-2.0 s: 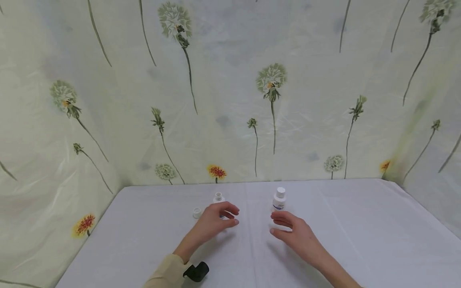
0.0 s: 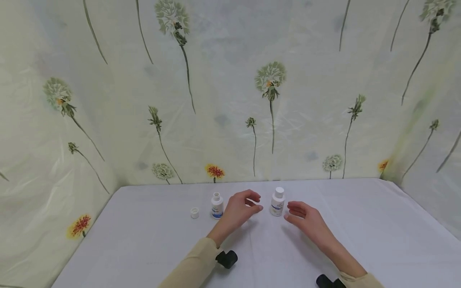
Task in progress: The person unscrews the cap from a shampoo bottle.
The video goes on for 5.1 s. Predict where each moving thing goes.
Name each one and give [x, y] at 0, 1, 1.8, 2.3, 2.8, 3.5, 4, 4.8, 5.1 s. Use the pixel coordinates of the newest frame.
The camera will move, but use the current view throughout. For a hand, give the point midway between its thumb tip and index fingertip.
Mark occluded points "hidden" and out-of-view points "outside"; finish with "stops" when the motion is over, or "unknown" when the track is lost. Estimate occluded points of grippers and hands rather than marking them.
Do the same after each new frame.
small white shampoo bottle: [277, 206] [277, 205] [278, 203] [277, 204] [274, 207] [266, 206] [261, 209] [254, 216] [253, 222]
white screw cap: [279, 192] [279, 192] [280, 191] [279, 193] [275, 196] [267, 195] [262, 197] [255, 204] [253, 209]
left hand: [269, 200] [282, 189] [288, 190] [287, 191] [284, 194] [276, 193] [271, 195] [265, 202] [263, 206]
right hand: [293, 206] [286, 200] [282, 202] [281, 204] [278, 206] [270, 206] [265, 209] [258, 216] [257, 221]

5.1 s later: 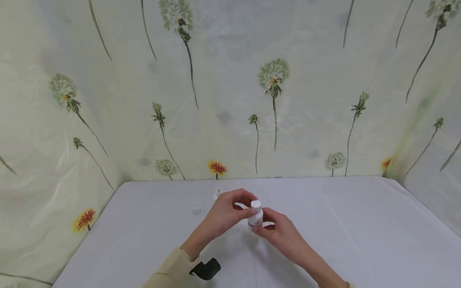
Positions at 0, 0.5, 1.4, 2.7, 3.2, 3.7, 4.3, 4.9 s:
small white shampoo bottle: [256, 218] [255, 228] [255, 232] stops
white screw cap: [256, 206] [254, 215] [251, 220] [248, 220] [250, 222] [248, 224] stops
left hand: [265, 203] [264, 211] [265, 217] [261, 218] [262, 219] [261, 222] stops
right hand: [259, 217] [258, 226] [258, 228] [259, 229] [263, 229] [261, 232] stops

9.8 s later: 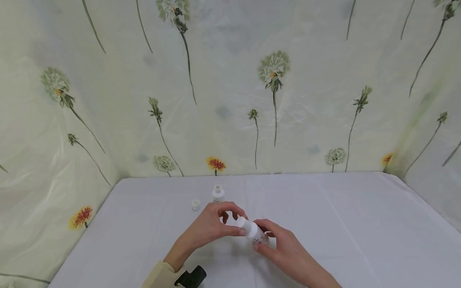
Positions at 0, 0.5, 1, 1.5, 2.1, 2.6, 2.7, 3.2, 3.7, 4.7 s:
small white shampoo bottle: [254, 233] [255, 232] [257, 229] [259, 224] [259, 223] [262, 221] [262, 221] [265, 218] [273, 214] [286, 201]
white screw cap: [242, 222] [241, 217] [239, 217] [239, 222] [239, 220] [239, 223] [240, 223] [239, 219] [243, 218] [253, 207]
left hand: [254, 223] [254, 215] [251, 215] [251, 219] [251, 220] [251, 224] [251, 223] [251, 220] [254, 218] [264, 206]
right hand: [259, 232] [260, 231] [262, 228] [264, 222] [263, 222] [265, 219] [265, 219] [268, 218] [277, 213] [290, 200]

